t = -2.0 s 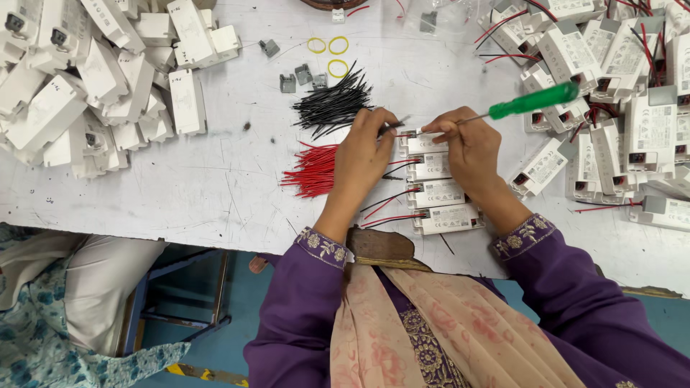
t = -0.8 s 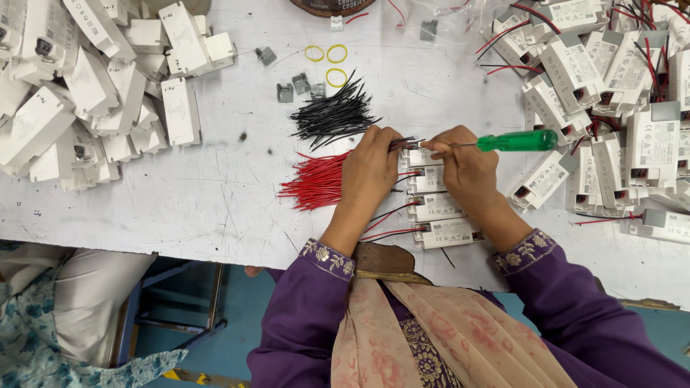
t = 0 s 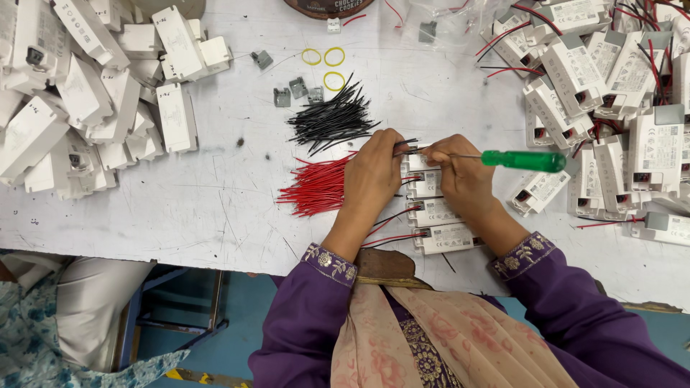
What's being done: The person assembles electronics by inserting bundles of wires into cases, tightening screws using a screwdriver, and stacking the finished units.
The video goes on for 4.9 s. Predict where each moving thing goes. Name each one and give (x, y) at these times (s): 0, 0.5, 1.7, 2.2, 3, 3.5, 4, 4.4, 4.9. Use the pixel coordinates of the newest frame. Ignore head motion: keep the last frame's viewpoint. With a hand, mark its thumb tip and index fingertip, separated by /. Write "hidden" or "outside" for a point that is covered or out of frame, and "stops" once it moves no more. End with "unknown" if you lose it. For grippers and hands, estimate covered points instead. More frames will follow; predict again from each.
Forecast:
green-handled screwdriver: (494, 158) (521, 102) (514, 109) (515, 106) (479, 152) stops
clear plastic bag: (451, 19) (451, 19) (451, 19) (451, 19) (451, 19) (451, 19) (451, 19) outside outside
few black wires: (401, 143) (389, 129) (342, 99) hidden hidden hidden hidden hidden hidden
left hand: (399, 154)/(398, 144) (402, 133)/(392, 139) (341, 113)/(335, 106) (308, 139)/(301, 126) (255, 171)/(253, 163) (310, 63)/(267, 47) outside outside outside
right hand: (437, 147)/(434, 155) (458, 125)/(441, 140) (465, 135)/(451, 145) (465, 134)/(451, 146) (508, 188)/(513, 179) (510, 242)/(508, 236) (502, 249)/(493, 249) (495, 258)/(483, 262) (498, 265)/(490, 270)

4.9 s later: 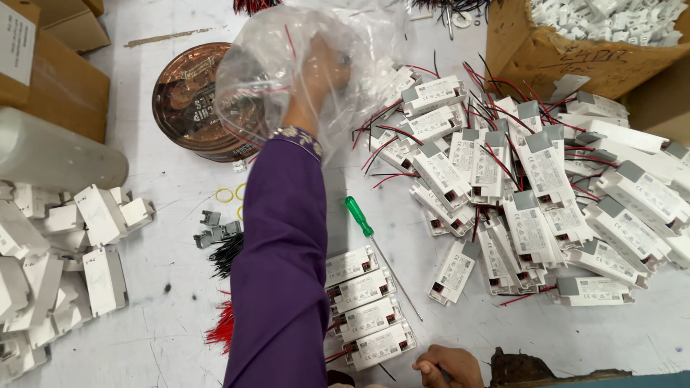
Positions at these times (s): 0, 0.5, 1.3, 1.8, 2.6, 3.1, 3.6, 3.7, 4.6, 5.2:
clear plastic bag: (313, 73) (297, 91) (261, 235) (277, 182) (313, 160) (258, 174) (254, 163) (265, 152) (287, 248) (389, 187)
left hand: (340, 55)/(336, 39) (329, 58)/(322, 49) (276, 152)/(297, 127) (273, 157)/(298, 136) (312, 183)/(319, 160) (266, 165)/(263, 148) (249, 138)/(252, 127) (262, 131)/(261, 115) (329, 239)/(323, 217) (337, 346)/(334, 311)
right hand: (424, 362)/(422, 368) (425, 359)/(420, 365) (364, 132)/(371, 135) unknown

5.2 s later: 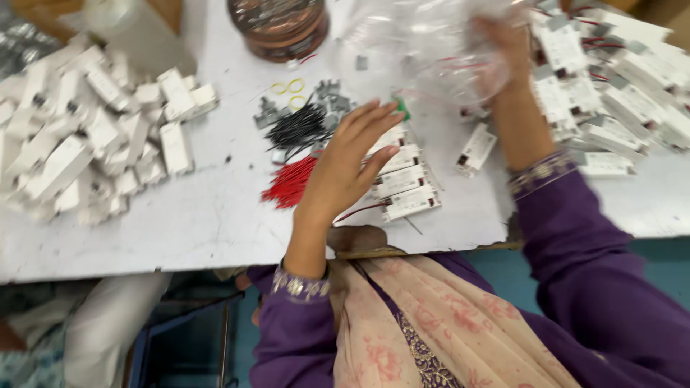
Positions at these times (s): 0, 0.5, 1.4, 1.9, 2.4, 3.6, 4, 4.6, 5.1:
clear plastic bag: (431, 48) (390, 29) (352, 37) stops
handful of grey plastic caps: (268, 112) (268, 112) (262, 117) (223, 135) (252, 163) (250, 164) (243, 157) stops
grey plastic terminal cap: hidden hidden hidden hidden (362, 130) (394, 170) (382, 205) (370, 220) (373, 218)
left hand: (389, 150)/(388, 118) (263, 132)/(238, 114) (272, 111)/(259, 111) (212, 120)/(223, 123) (232, 156)/(247, 149) (267, 156)/(256, 144) (375, 196)/(372, 189) (365, 229)/(361, 217) (385, 228)/(370, 203)
right hand: (482, 25)/(499, 13) (431, 6)/outside (358, 107)/(356, 90) (371, 128)/(373, 123) (363, 126)/(365, 122) (401, 160)/(392, 155) (393, 176)/(388, 174) (402, 189)/(400, 185) (400, 197)/(397, 194)

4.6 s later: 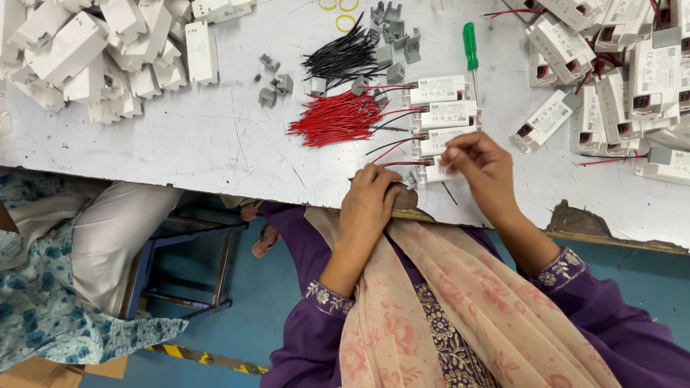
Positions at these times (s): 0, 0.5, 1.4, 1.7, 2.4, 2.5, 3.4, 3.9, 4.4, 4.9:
white LED driver with wires: (444, 169) (444, 169) (444, 169) (459, 176) (457, 176) (457, 178) (453, 168) (449, 171) (444, 174) (444, 169)
grey plastic terminal cap: (409, 180) (415, 179) (441, 155) (455, 168) (447, 174) (447, 176) (443, 172) (440, 179) hidden hidden
left hand: (401, 189)/(398, 174) (426, 192)/(415, 161) (416, 169)/(415, 159) (426, 176)/(426, 170) (428, 179)/(426, 173) (428, 179)/(425, 174) (435, 195)/(425, 157) (441, 184)/(425, 167) (431, 184)/(419, 173) (433, 182)/(421, 171)
right hand: (453, 150)/(450, 146) (450, 160)/(445, 156) (448, 164)/(440, 144) (455, 177)/(446, 158) (446, 186)/(440, 166) (447, 187)/(442, 167) (441, 181)/(439, 156) (431, 187)/(437, 160) (427, 183)/(435, 165) (427, 179)/(435, 161)

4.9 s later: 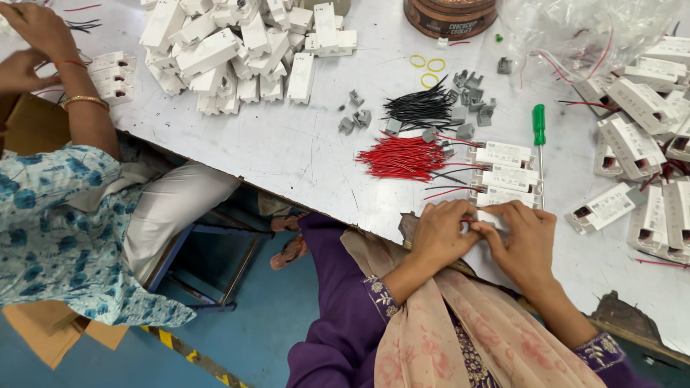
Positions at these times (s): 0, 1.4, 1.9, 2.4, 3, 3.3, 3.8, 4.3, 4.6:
white LED driver with wires: (496, 221) (515, 225) (519, 235) (646, 193) hidden hidden hidden hidden hidden
white LED driver with wires: (507, 198) (507, 198) (507, 198) (507, 198) (507, 198) (507, 198) (496, 194) (504, 232) (506, 232)
white LED driver with wires: (508, 178) (508, 178) (508, 178) (508, 178) (508, 178) (508, 178) (496, 174) (500, 212) (505, 209)
white LED driver with wires: (502, 155) (502, 155) (502, 155) (502, 155) (502, 155) (502, 155) (495, 153) (501, 187) (506, 184)
grey plastic terminal cap: hidden hidden (508, 242) (649, 186) hidden hidden hidden hidden hidden
grey plastic terminal cap: (392, 126) (392, 126) (392, 126) (392, 126) (392, 126) (393, 127) (402, 166) (475, 232) (485, 227)
left hand: (482, 231)/(472, 218) (489, 231)/(490, 218) (504, 239)/(503, 217) (456, 209)/(463, 202) (403, 143)/(396, 127) (399, 132)/(390, 118) (401, 174)/(399, 159) (462, 231)/(475, 220) (469, 224)/(480, 220)
right hand: (477, 227)/(488, 213) (488, 224)/(501, 213) (506, 254)/(511, 222) (624, 192)/(678, 184) (606, 200)/(655, 186) (487, 221)/(510, 175) (490, 226)/(492, 142) (496, 241)/(498, 206) (488, 243)/(491, 217)

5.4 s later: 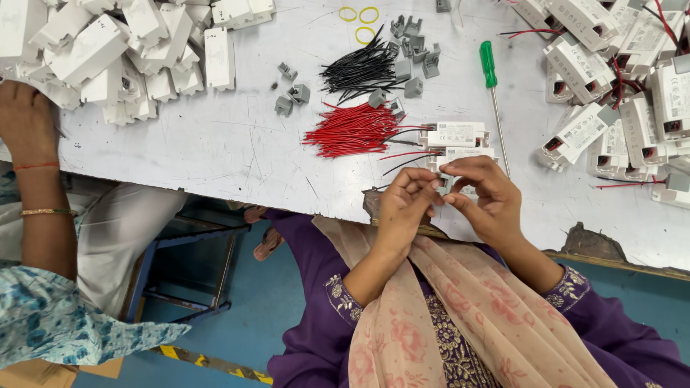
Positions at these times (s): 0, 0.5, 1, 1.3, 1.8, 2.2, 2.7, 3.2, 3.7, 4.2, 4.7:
white LED driver with wires: (459, 182) (459, 182) (455, 179) (449, 176) (450, 173) (454, 181) (449, 169) (456, 167) (460, 169) (481, 171) (518, 128)
grey plastic terminal cap: (444, 183) (449, 180) (444, 179) (443, 175) (444, 176) (443, 180) (440, 177) (447, 178) (454, 179) (462, 181) (517, 112)
left hand: (435, 183)/(435, 176) (426, 184)/(424, 177) (424, 184)/(423, 178) (423, 182)/(422, 177) (424, 180)/(422, 176) (426, 184)/(426, 180) (444, 191)/(432, 158) (442, 181)/(434, 164) (438, 184)/(432, 171) (454, 187)/(447, 160) (406, 169)/(391, 142)
right hand: (447, 195)/(449, 169) (452, 190)/(446, 167) (445, 187)/(439, 167) (443, 184)/(436, 164) (442, 188)/(437, 167) (440, 193)/(437, 171) (440, 183)/(445, 158) (433, 183)/(444, 162) (433, 180)/(448, 164) (469, 190)/(469, 160) (521, 132)/(528, 109)

